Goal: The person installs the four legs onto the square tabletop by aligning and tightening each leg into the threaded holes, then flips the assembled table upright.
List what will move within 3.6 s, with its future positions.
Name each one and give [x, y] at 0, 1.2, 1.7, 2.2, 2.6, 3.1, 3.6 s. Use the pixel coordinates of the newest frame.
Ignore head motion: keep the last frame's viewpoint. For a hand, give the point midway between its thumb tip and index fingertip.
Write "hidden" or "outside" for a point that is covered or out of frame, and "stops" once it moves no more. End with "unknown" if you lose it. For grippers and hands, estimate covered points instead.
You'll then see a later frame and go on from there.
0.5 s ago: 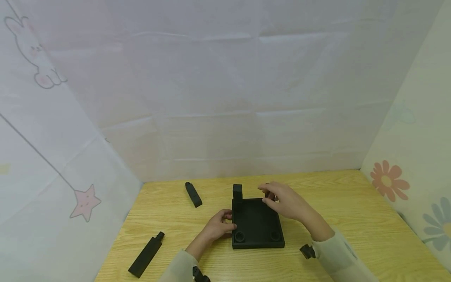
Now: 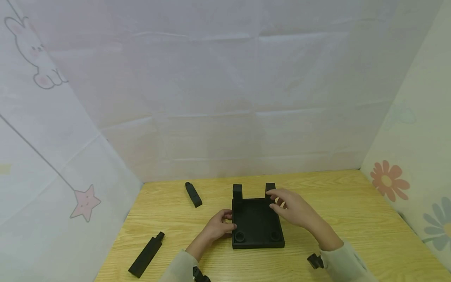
left hand: [228, 219] [228, 219] [229, 219] [228, 219] [229, 218] [227, 218] [210, 217]
right hand: [262, 200] [274, 208] [273, 211] [271, 211] stops

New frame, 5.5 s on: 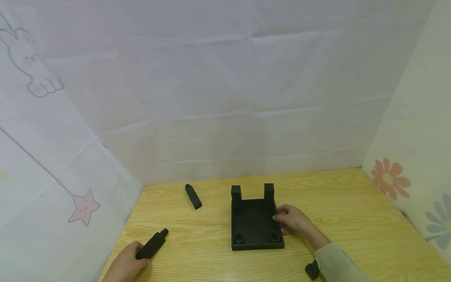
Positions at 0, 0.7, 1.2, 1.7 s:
black table leg with threaded tip: [150, 248] [169, 227] [193, 218] [214, 216]
left hand: [140, 257] [161, 224] [181, 215] [202, 215]
right hand: [269, 215] [270, 216] [270, 214] [261, 205]

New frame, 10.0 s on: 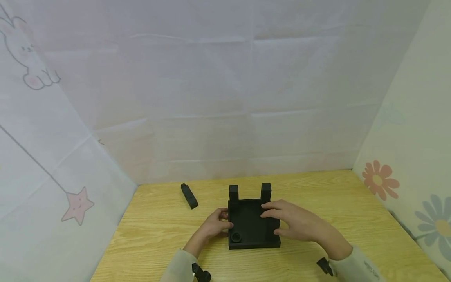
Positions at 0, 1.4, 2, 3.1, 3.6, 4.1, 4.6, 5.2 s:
right hand: [262, 225] [265, 229] [261, 226] [266, 226] [265, 228] [264, 229] [261, 223] [268, 206]

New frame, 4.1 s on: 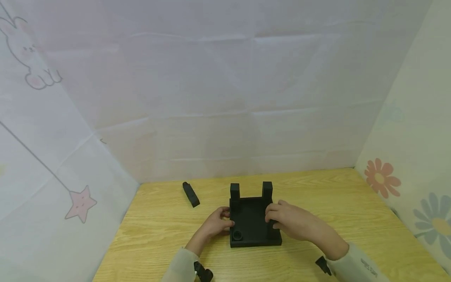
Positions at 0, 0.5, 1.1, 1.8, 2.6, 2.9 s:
right hand: [265, 227] [262, 221] [269, 204] [273, 202] stops

